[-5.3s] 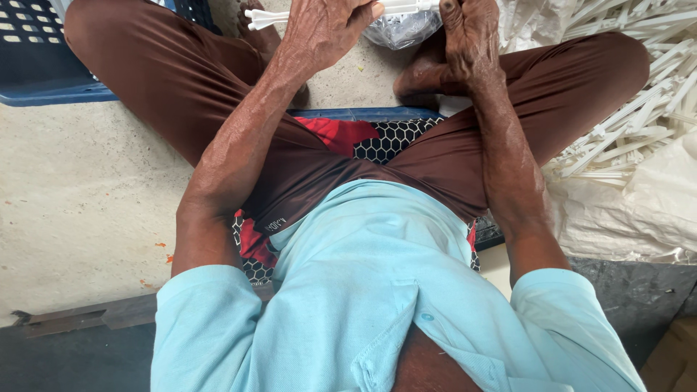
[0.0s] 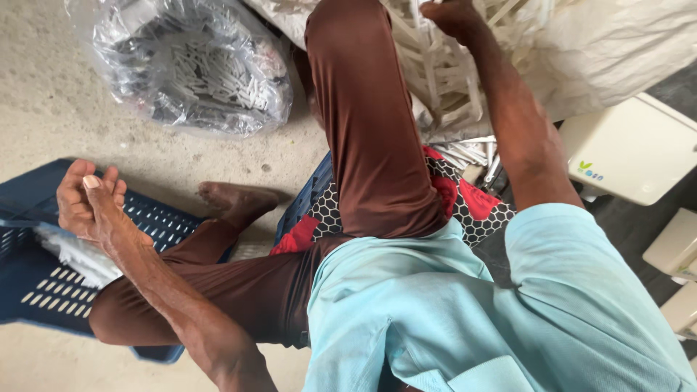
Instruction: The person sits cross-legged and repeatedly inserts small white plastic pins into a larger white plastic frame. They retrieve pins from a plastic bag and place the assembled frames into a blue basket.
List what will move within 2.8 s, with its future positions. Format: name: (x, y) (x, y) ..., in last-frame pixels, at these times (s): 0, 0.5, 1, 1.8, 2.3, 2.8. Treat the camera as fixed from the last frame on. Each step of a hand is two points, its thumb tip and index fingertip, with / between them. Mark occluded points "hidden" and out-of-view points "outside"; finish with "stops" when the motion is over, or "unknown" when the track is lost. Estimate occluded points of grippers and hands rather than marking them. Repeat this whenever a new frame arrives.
bunch of white plastic frames: (423, 15) (391, 52) (315, 139) (235, 302) (254, 217) (286, 196)
white plastic frame: hidden hidden (349, 111) (202, 226) (209, 222) (193, 295)
left hand: (88, 176)/(85, 167) (90, 197)/(82, 179) (234, 270)/(202, 238) (179, 227)/(193, 200) (194, 210)/(192, 196) (214, 273)/(200, 284)

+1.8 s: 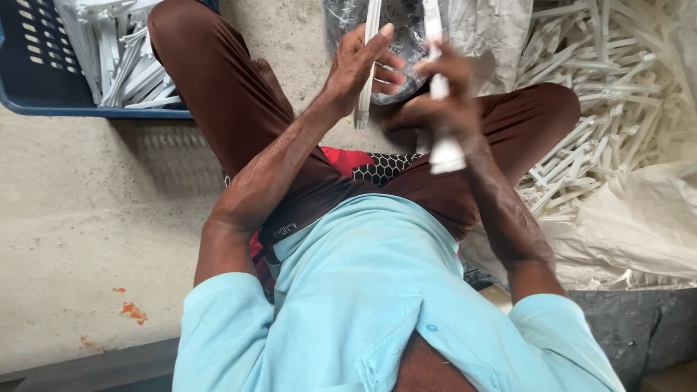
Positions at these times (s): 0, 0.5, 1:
bunch of white plastic frames: (439, 87) (409, 91) (444, 106)
white plastic frame: (368, 54) (355, 62) (382, 57)
left hand: (384, 31)/(382, 40) (373, 43)/(372, 39) (409, 68)/(391, 60)
right hand: (401, 107)/(409, 85) (385, 125)/(378, 116) (412, 102)/(434, 79)

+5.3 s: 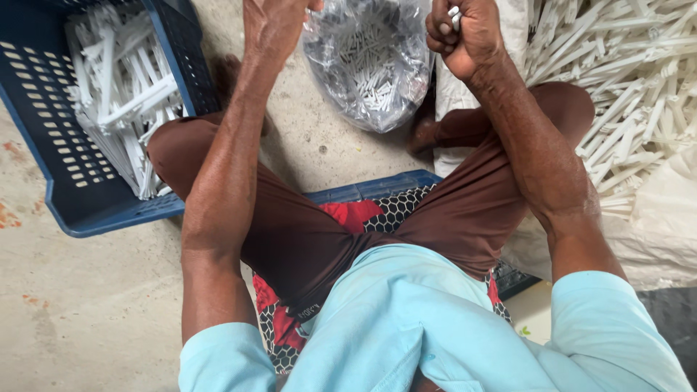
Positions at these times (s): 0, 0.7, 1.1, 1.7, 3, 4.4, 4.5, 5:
bunch of white plastic frames: hidden outside outside outside (365, 7) (359, 15) (357, 16) (361, 11)
handful of small white plastic pins: (454, 16) outside (447, 5) hidden hidden hidden hidden (462, 19)
right hand: (443, 1)/(452, 29) outside outside outside/(449, 9) outside/(440, 23) (443, 8)/(442, 32) (443, 11)/(442, 36) outside/(455, 17)

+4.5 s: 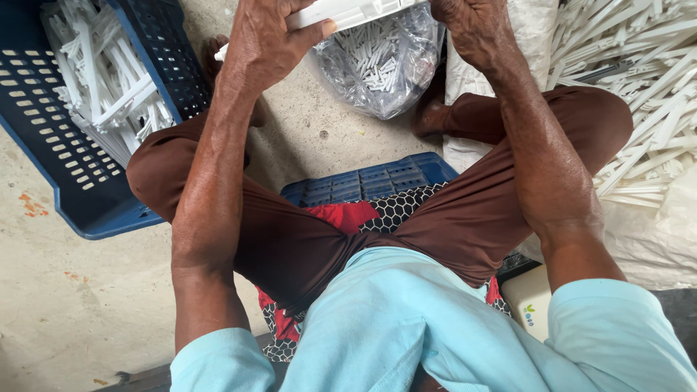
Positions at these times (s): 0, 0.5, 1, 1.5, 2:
left hand: (330, 29)/(321, 4) (332, 22)/(324, 5) (337, 28)/(327, 15) (334, 27)/(318, 23) (333, 29)/(312, 27)
right hand: outside/(444, 23) outside/(458, 3) outside outside/(444, 5) outside/(446, 14)

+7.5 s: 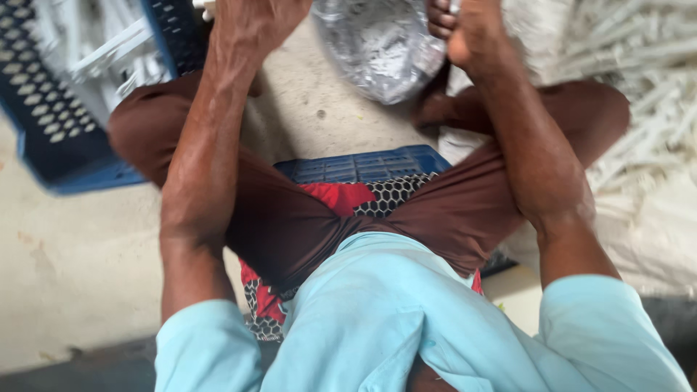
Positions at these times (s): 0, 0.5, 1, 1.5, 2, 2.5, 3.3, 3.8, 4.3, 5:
handful of small white plastic pins: hidden (432, 16) outside outside hidden hidden hidden hidden hidden hidden

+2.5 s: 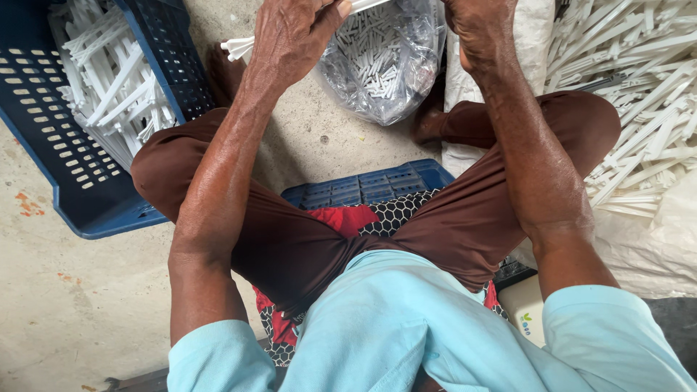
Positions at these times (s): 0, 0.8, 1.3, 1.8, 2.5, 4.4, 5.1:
bunch of white plastic frames: (354, 5) (360, 15) (358, 16) (356, 17) (349, 21) outside outside
left hand: (344, 10)/(339, 8) (357, 21)/(349, 18) (352, 18)/(344, 19) unknown
right hand: outside/(450, 11) outside/(444, 14) outside/(441, 15) (427, 9)/(423, 12) outside/(430, 16) outside outside

